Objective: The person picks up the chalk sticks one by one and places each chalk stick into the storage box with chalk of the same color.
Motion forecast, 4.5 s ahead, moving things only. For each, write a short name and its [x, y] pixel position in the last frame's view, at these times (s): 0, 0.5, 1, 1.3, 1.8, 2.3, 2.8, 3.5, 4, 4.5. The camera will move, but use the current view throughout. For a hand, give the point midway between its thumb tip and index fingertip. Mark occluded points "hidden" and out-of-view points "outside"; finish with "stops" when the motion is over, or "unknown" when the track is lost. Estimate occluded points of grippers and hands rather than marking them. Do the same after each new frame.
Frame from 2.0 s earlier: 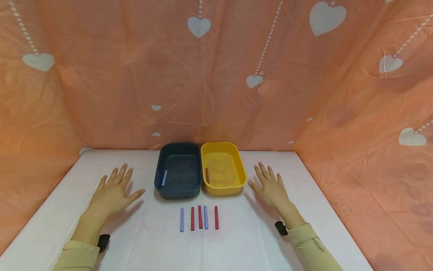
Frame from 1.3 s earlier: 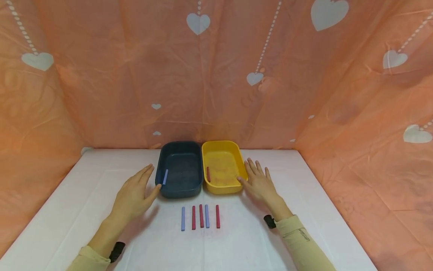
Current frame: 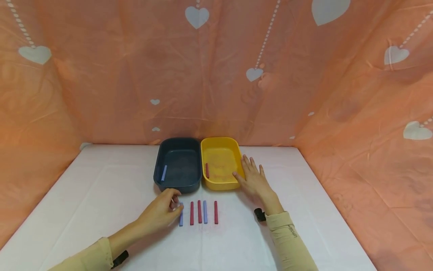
blue chalk stick: [181, 215] [182, 214] [181, 215] [182, 214] [181, 214] [181, 214] [182, 202] [189, 170] stops
left hand: [179, 202] [182, 209] [182, 211] [182, 211] [182, 210] [182, 210] [181, 197] [186, 165] [188, 162] [190, 166]

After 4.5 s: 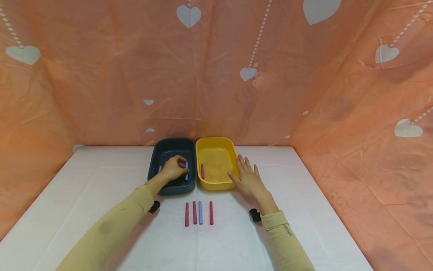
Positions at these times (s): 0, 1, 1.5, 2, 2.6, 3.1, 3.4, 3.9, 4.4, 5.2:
left hand: [185, 167] [184, 168] [186, 165] [190, 164] [195, 179] [192, 200] [188, 209] stops

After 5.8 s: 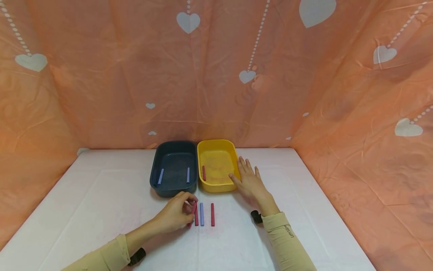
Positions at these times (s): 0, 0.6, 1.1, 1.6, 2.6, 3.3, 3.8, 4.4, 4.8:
red chalk stick: [192, 215] [202, 195] [213, 177] [221, 167] [228, 167] stops
left hand: [193, 210] [202, 190] [212, 173] [220, 163] [227, 162] [224, 165] [224, 166] [226, 158] [224, 155]

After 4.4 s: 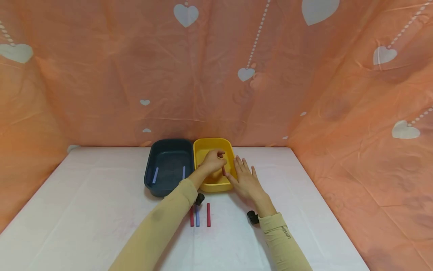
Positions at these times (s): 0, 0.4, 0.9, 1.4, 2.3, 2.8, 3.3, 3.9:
left hand: [223, 157] [221, 154] [207, 163] [196, 177] [191, 207] [191, 213] stops

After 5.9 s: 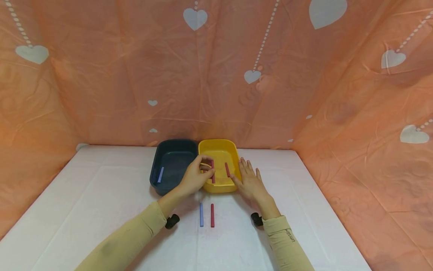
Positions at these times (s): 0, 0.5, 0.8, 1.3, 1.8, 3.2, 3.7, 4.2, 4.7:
red chalk stick: [213, 172] [219, 165] [222, 165] [223, 170] stops
left hand: [211, 165] [216, 159] [219, 160] [220, 165] [220, 167] [219, 158] [210, 167] [202, 183] [201, 202]

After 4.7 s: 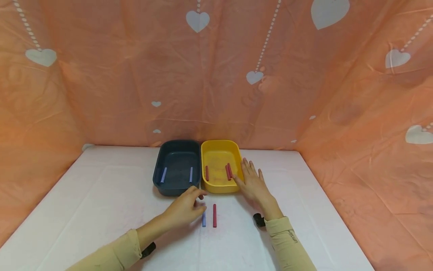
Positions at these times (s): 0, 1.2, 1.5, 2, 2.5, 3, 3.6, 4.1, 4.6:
blue chalk stick: [204, 215] [204, 215] [205, 214] [206, 215] [206, 212] [204, 198] [196, 178] [188, 170] [184, 168]
left hand: [204, 202] [204, 212] [206, 212] [207, 212] [206, 209] [203, 194] [193, 174] [185, 167] [183, 164]

